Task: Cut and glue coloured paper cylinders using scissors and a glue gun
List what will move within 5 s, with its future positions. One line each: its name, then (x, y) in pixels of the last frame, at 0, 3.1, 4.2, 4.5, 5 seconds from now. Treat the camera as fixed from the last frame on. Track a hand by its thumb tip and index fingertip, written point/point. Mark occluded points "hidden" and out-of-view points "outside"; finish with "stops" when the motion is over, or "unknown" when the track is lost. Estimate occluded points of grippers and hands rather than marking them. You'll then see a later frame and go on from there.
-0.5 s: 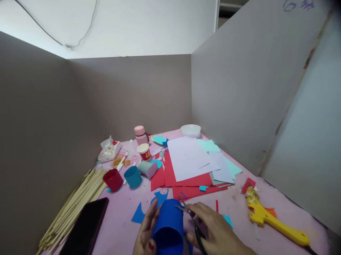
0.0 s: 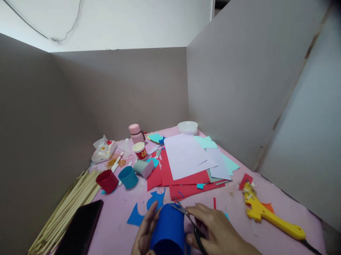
dark blue paper cylinder: (168, 230) hidden (162, 254) stops
black-handled scissors: (192, 219) (193, 204) (192, 205) (192, 214) (195, 214)
right hand: (189, 243)/(182, 218) (194, 215)/(188, 192) (196, 211)/(189, 194) (195, 216)/(187, 200) (193, 219)/(190, 200)

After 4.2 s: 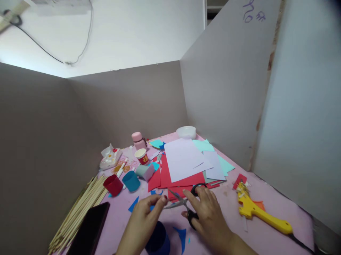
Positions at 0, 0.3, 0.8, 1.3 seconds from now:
black-handled scissors: (186, 203) (185, 211) (187, 210) (192, 202)
left hand: (166, 198)/(168, 202) (176, 211)/(173, 223) (163, 201)/(163, 210) (155, 240)/(149, 205)
right hand: (190, 209)/(183, 193) (188, 213)/(180, 198) (186, 215)/(182, 198) (183, 211)/(183, 195)

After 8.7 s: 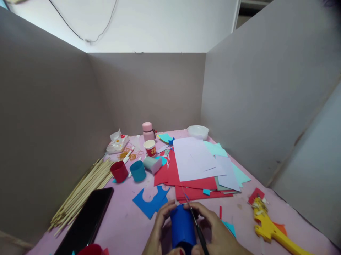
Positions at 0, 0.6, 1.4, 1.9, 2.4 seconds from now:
dark blue paper cylinder: (183, 228) (176, 225) (174, 223) stops
black-handled scissors: (196, 222) (198, 224) (192, 211) stops
left hand: (177, 252)/(177, 210) (173, 225)/(166, 203) unknown
right hand: outside/(182, 206) (188, 246)/(187, 204) (194, 232)/(186, 205) stops

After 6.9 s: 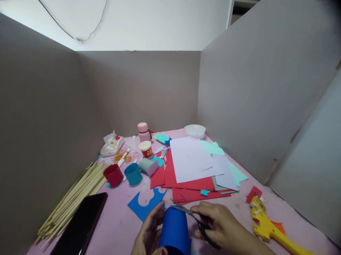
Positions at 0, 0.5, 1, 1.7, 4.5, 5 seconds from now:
dark blue paper cylinder: hidden hidden (172, 229) (172, 226) hidden (180, 237)
right hand: (193, 237)/(192, 225) (195, 231)/(190, 223) (200, 238)/(191, 223) (193, 238)/(186, 224) (201, 238)/(188, 222) outside/(183, 214)

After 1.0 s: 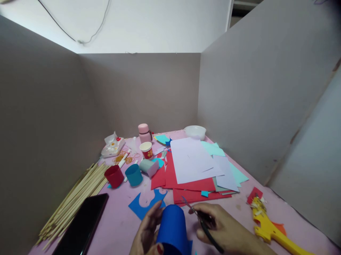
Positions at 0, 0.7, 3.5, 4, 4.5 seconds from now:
dark blue paper cylinder: (173, 229) (173, 227) hidden (180, 237) (184, 230)
right hand: (201, 239)/(192, 224) (194, 239)/(187, 225) (202, 239)/(189, 223) outside/(184, 214) (199, 244)/(186, 210)

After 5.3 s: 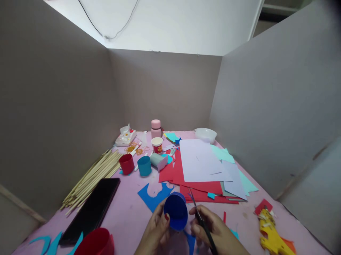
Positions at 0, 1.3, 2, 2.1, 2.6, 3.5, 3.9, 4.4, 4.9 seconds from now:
dark blue paper cylinder: (176, 211) (169, 203) (132, 173) (130, 178) (124, 190) stops
black-handled scissors: (198, 215) (199, 216) (202, 209) (201, 210) (201, 217) (200, 217) (196, 205) (199, 201) (205, 200)
left hand: (168, 210)/(173, 196) (155, 202)/(170, 196) (126, 169)/(132, 172) (127, 171)/(131, 175) (126, 186)/(126, 187) (130, 189)/(133, 176) (168, 198)/(162, 174) (189, 190)/(187, 199) (164, 244)/(168, 224)
right hand: (191, 231)/(190, 218) (190, 226)/(189, 215) (194, 218)/(193, 209) (193, 219)/(191, 211) (192, 223)/(190, 215) (192, 223)/(190, 216) (199, 217)/(195, 197) (204, 210)/(200, 193) (204, 211)/(204, 195)

